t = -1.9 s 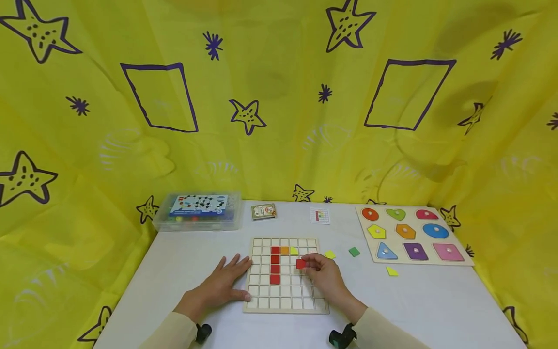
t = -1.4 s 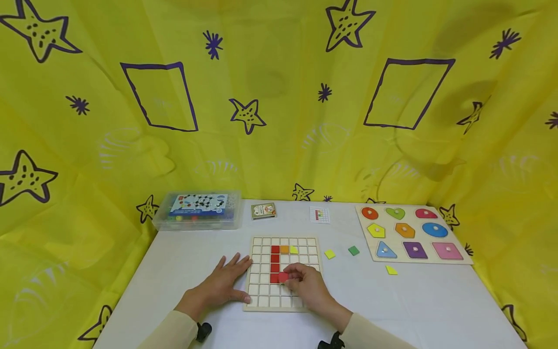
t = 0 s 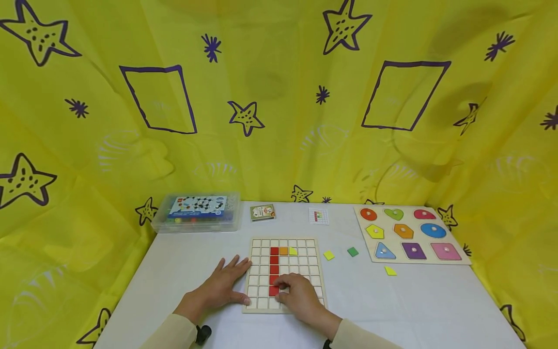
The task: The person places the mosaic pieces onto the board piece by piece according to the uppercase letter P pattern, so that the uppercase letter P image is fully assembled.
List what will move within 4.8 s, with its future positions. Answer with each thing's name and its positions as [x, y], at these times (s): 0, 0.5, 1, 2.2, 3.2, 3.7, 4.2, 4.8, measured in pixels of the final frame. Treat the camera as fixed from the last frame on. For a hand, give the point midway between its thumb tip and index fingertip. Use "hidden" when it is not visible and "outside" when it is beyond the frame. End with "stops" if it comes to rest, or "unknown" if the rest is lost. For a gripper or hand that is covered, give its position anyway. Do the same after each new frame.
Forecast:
right hand: [278, 294] [279, 291] [290, 276] [361, 253] [353, 257] [353, 255] [351, 260] [348, 252]

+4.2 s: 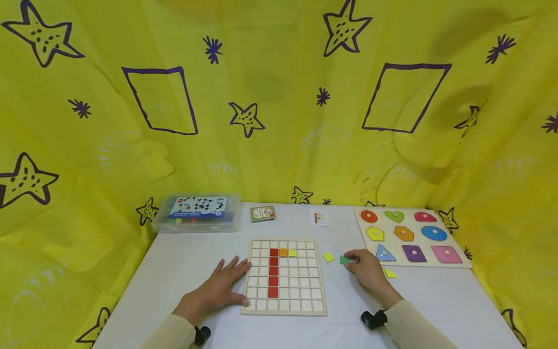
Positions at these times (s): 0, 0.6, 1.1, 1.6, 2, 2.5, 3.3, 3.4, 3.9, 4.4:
green square mosaic tile: [344, 260] [342, 253] [327, 249] [310, 251] [297, 256] [288, 264] [284, 270] stops
right hand: [350, 262] [347, 253] [333, 251] [315, 252] [302, 257] [292, 266] [288, 271] stops

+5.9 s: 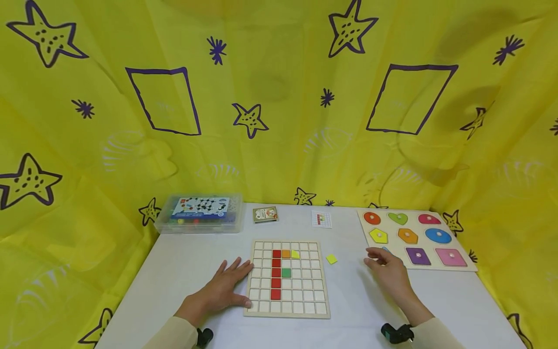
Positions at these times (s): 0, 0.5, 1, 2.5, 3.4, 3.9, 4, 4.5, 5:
yellow quarter-circle mosaic tile: [394, 276] [394, 276] [384, 276] [354, 270] stops
right hand: [370, 256] [405, 273] [391, 276] [360, 272] [355, 271] [355, 270] [355, 270] [354, 271] [353, 276]

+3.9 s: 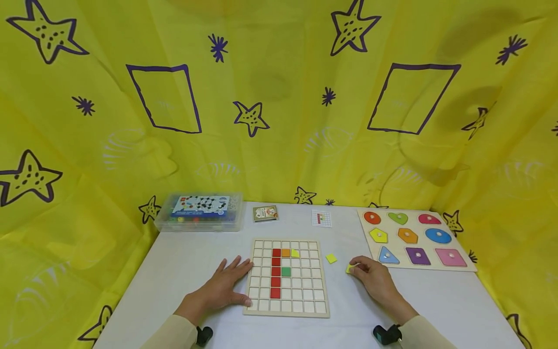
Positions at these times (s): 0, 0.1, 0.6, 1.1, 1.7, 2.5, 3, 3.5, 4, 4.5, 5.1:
yellow quarter-circle mosaic tile: [350, 269] [350, 270] [348, 272] [351, 272] [346, 265] [311, 260] [297, 267] [296, 271] stops
right hand: [355, 269] [354, 269] [354, 270] [353, 275] [349, 267] [313, 261] [299, 270] [298, 272] [297, 273] [298, 268] [328, 252]

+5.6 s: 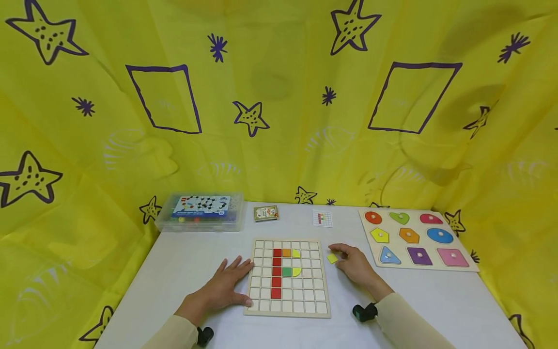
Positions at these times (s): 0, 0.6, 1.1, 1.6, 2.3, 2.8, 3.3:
yellow mosaic tile: [332, 258] [331, 258] [331, 253] [325, 248] [301, 251] [297, 258] [296, 262]
right hand: [337, 256] [337, 260] [337, 255] [330, 250] [307, 253] [302, 259] [301, 263]

